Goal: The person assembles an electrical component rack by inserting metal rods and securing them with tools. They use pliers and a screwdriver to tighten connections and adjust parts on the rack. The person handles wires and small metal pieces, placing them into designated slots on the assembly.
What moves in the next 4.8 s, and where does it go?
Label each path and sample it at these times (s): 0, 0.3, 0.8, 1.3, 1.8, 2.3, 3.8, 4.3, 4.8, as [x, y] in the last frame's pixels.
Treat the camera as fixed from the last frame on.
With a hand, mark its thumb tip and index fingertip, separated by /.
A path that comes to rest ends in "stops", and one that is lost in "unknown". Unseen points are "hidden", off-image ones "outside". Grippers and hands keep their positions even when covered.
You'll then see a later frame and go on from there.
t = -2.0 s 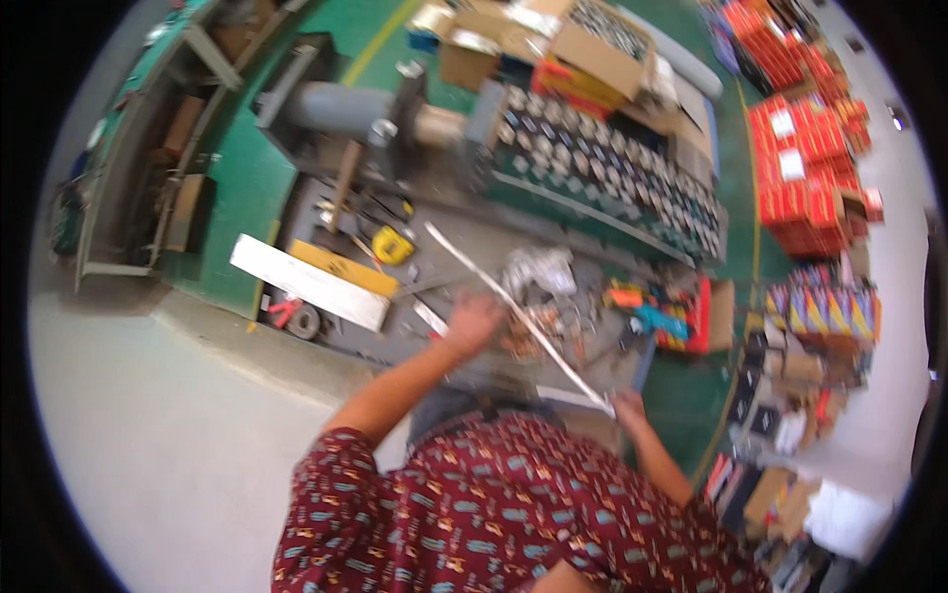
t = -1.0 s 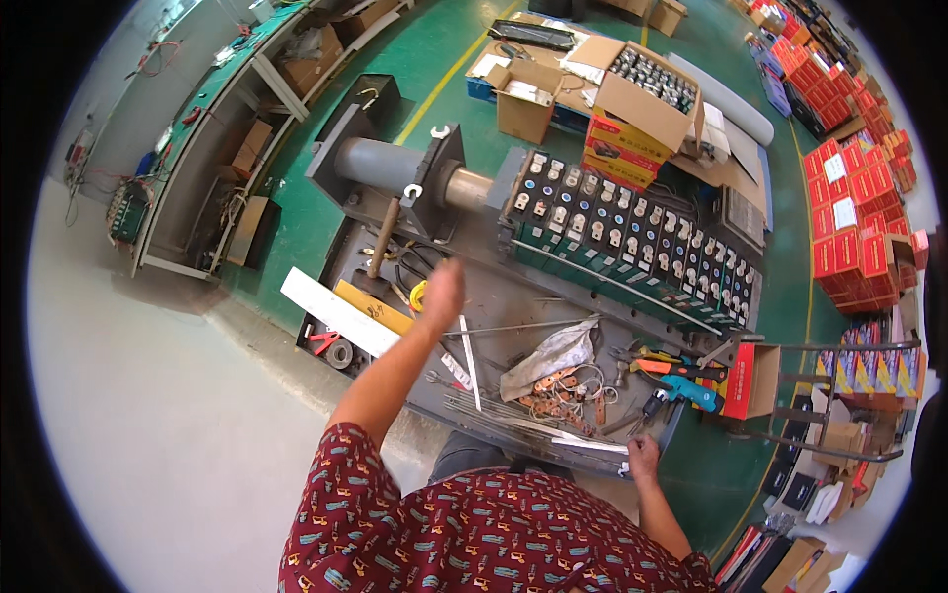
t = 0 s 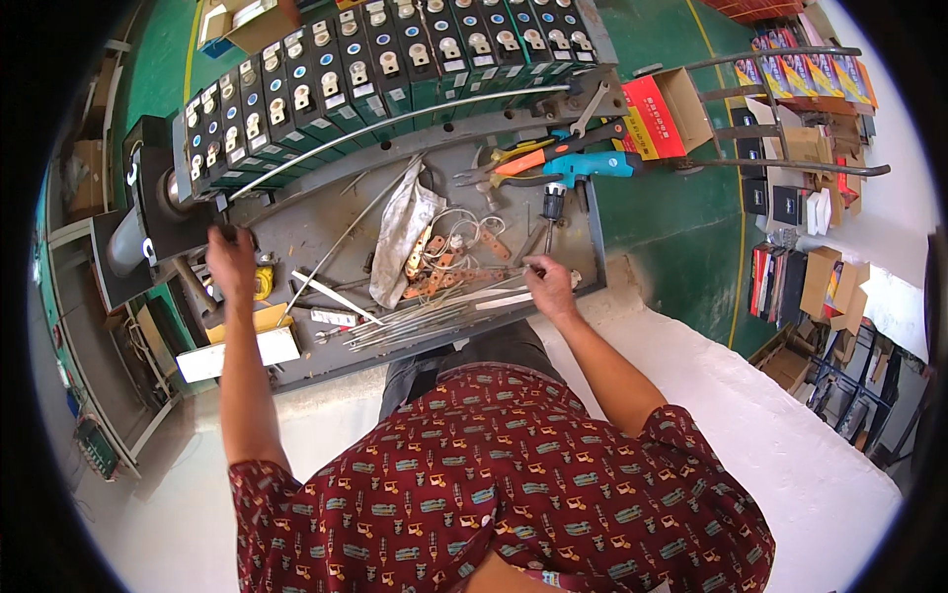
dirty white rag: [403, 227] [403, 227] [407, 217] [298, 299] [293, 311] stops
left hand: [238, 228]/[231, 232] [389, 283]/[384, 277] [390, 279]/[387, 277] [283, 345]/[282, 345] [323, 351]/[319, 354] [393, 316]/[395, 305] [424, 309]/[429, 304] [494, 314]/[495, 308] [536, 279]/[529, 274]
right hand: [526, 271]/[526, 261] [503, 266]/[504, 261] [463, 282]/[463, 248] [454, 284]/[425, 250] [506, 273]/[500, 244] [466, 294]/[452, 283] [438, 308]/[436, 300] [502, 329]/[503, 315] [644, 236]/[638, 230]

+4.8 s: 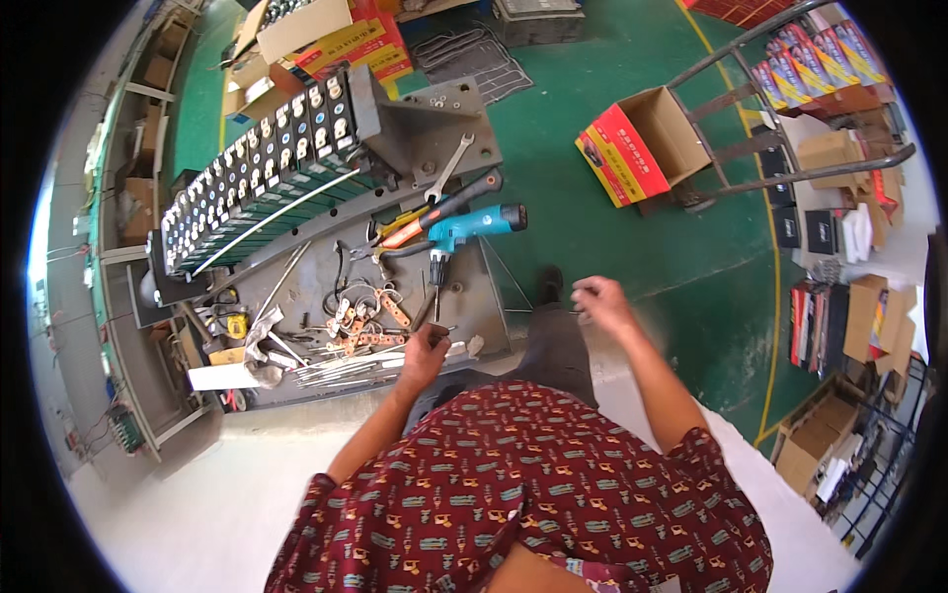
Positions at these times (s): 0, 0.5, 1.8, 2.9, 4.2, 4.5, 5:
left hand: [449, 342]/[446, 336] [474, 343]/[462, 335] [539, 175]/[530, 177] [440, 50]/[437, 58] [333, 129]/[337, 138] [305, 141]/[312, 150] [289, 129]/[297, 136]
right hand: [577, 294]/[574, 287] [661, 320]/[659, 322] [665, 154]/[659, 156] outside [309, 55]/[311, 61] [269, 72]/[271, 77] [252, 86]/[255, 88]

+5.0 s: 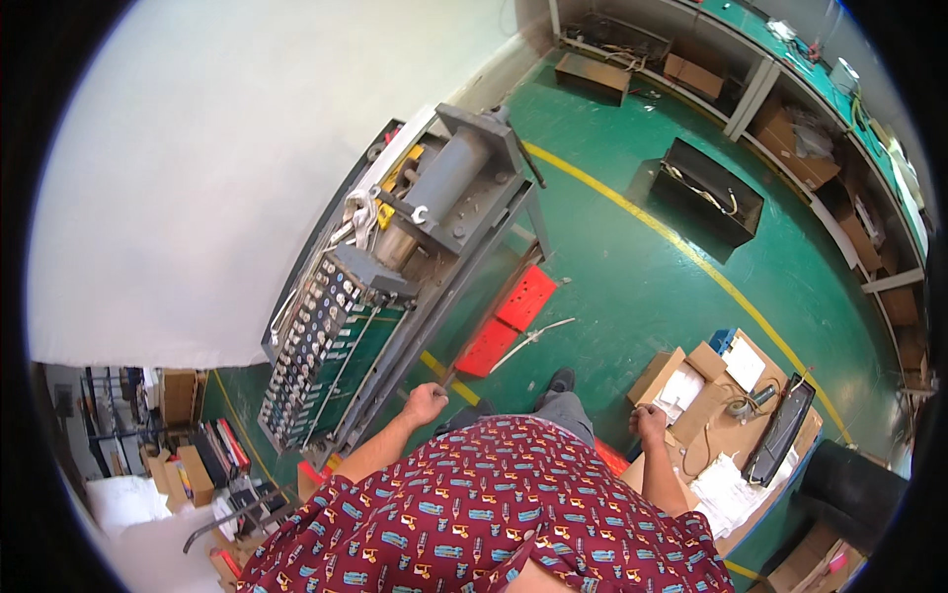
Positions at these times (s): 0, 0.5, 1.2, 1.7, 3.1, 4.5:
long threaded metal rod: [336, 378] [336, 378] [336, 378] [336, 378] [350, 380] [393, 345]
left hand: [445, 401]/[443, 396] [442, 416]/[441, 411] [411, 446]/[413, 445] [404, 473]/[405, 471] [360, 363]/[366, 362] [378, 462]/[383, 458]
right hand: [639, 409]/[636, 408] [631, 398]/[629, 395] [474, 301]/[479, 294] [448, 282]/[454, 277] [403, 299]/[405, 299] [456, 239]/[457, 242]

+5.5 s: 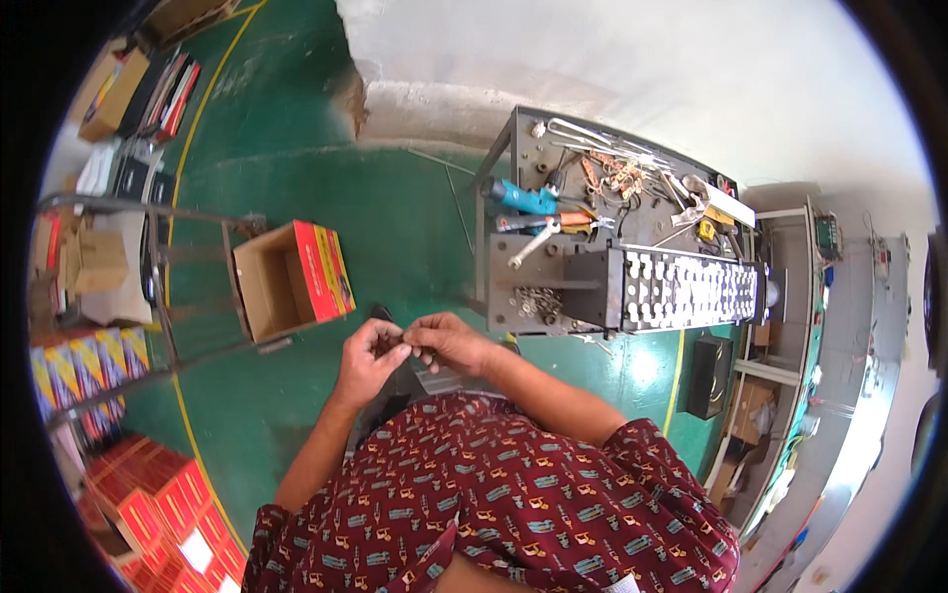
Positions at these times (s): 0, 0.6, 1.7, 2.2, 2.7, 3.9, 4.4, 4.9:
left hand: [404, 348]/[397, 337] [392, 206]/[391, 202] [467, 44]/[467, 46] [557, 57]/[556, 61] [618, 114]/[614, 119] [718, 273]/[714, 276] stops
right hand: [408, 334]/[412, 345] [457, 208]/[447, 214] [496, 171]/[489, 169] [497, 177]/[485, 178] [485, 172]/[472, 167] [685, 280]/[681, 279] stops

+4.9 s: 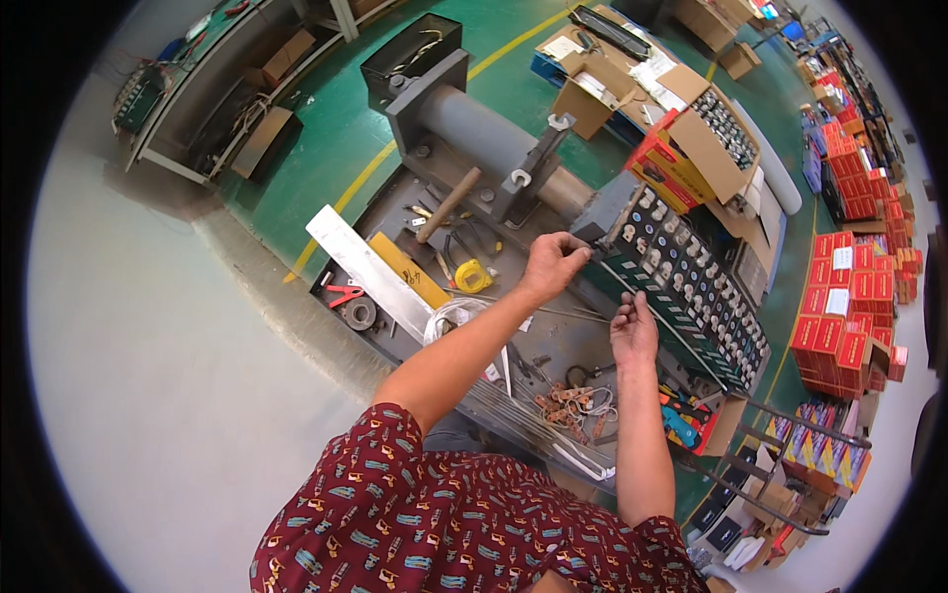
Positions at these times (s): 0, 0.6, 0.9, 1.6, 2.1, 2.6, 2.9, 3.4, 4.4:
long threaded metal rod: [667, 326] [668, 326] [662, 324] [663, 324] [657, 324] [653, 320] stops
left hand: [588, 252]/[587, 253] [591, 250]/[585, 252] [590, 251]/[587, 254] [570, 241]/[567, 243] [549, 224]/[538, 217] [531, 206]/[526, 205] [523, 206]/[518, 201] [519, 201]/[513, 196] [532, 213]/[522, 203]
right hand: [643, 295]/[634, 295] [645, 291]/[635, 294] [642, 289]/[634, 289] [626, 282]/[619, 289] [655, 310]/[647, 312] [665, 317]/[657, 321] stops

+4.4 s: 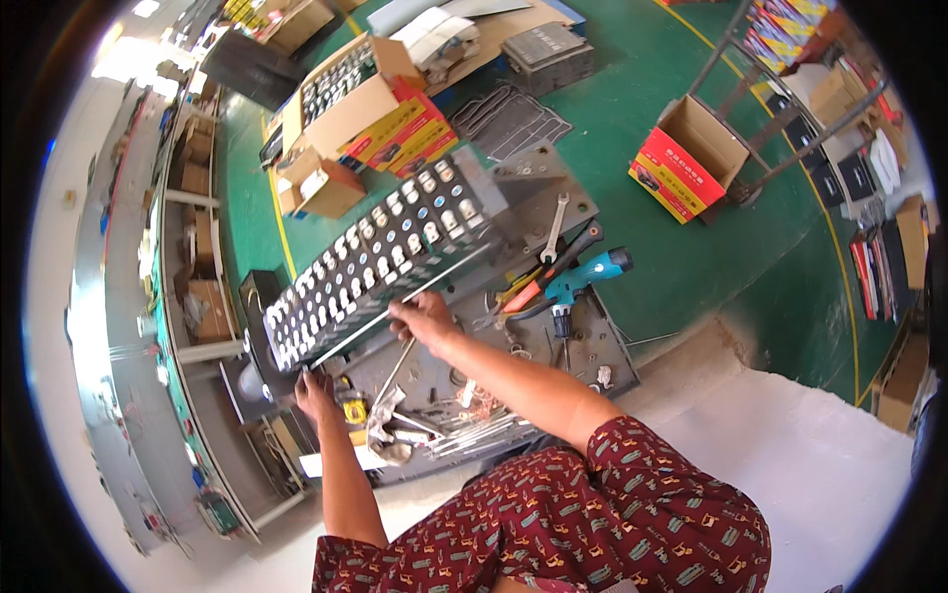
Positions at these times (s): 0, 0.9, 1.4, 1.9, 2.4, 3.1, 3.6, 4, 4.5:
small metal nut: hidden hidden hidden [514, 305] [512, 299] [501, 237] stops
left hand: [305, 373]/[305, 370] [406, 476]/[408, 469] [426, 466]/[426, 458] [481, 328]/[490, 318] [506, 296]/[508, 302] [438, 277]/[446, 284] stops
right hand: [393, 305]/[391, 309] [509, 293]/[513, 280] [532, 256]/[534, 241] [528, 306]/[516, 298] [519, 303]/[514, 293] [507, 245]/[503, 237] [505, 240]/[503, 239] [507, 241]/[502, 236] [501, 232]/[499, 240]

